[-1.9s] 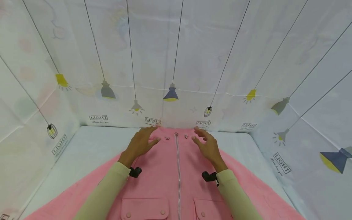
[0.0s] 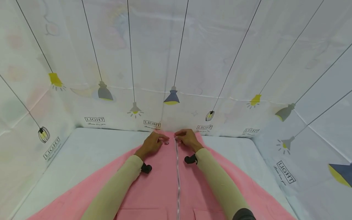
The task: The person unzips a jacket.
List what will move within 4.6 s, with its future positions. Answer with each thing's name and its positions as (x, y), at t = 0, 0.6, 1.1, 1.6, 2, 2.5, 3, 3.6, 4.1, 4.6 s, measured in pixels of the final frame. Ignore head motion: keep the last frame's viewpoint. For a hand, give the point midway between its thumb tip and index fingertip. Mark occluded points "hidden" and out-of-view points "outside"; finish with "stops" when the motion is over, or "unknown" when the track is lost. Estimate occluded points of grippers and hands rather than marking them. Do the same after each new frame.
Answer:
right hand: (180, 136) (180, 138) (184, 139) (183, 142) (183, 144) (184, 146) (184, 148) (185, 150) (185, 151) (186, 153)

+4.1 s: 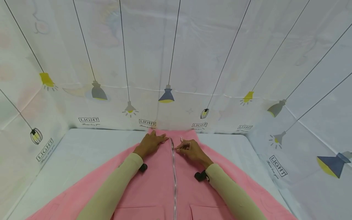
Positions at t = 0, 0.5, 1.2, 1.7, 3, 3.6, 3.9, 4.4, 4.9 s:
right hand: (181, 149) (181, 151) (182, 154) (183, 157) (184, 163) (184, 166) (185, 169) (185, 173) (186, 176)

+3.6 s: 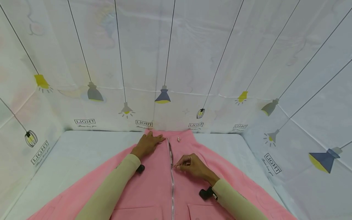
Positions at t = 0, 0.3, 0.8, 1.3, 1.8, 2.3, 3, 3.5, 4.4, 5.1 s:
left hand: (167, 139) (166, 140) (167, 140) (167, 139) (166, 140) (171, 159) (169, 167) stops
right hand: (181, 165) (182, 168) (182, 172) (183, 175) (183, 177) (183, 178) (183, 178) (184, 179) (184, 177) (183, 181)

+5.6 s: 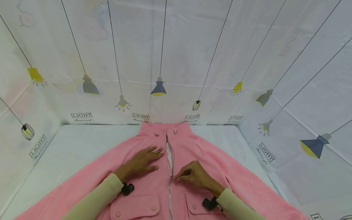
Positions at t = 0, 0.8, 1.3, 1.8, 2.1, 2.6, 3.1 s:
right hand: (180, 177) (181, 183) (181, 191) (181, 197) (182, 200) (182, 205) (183, 214)

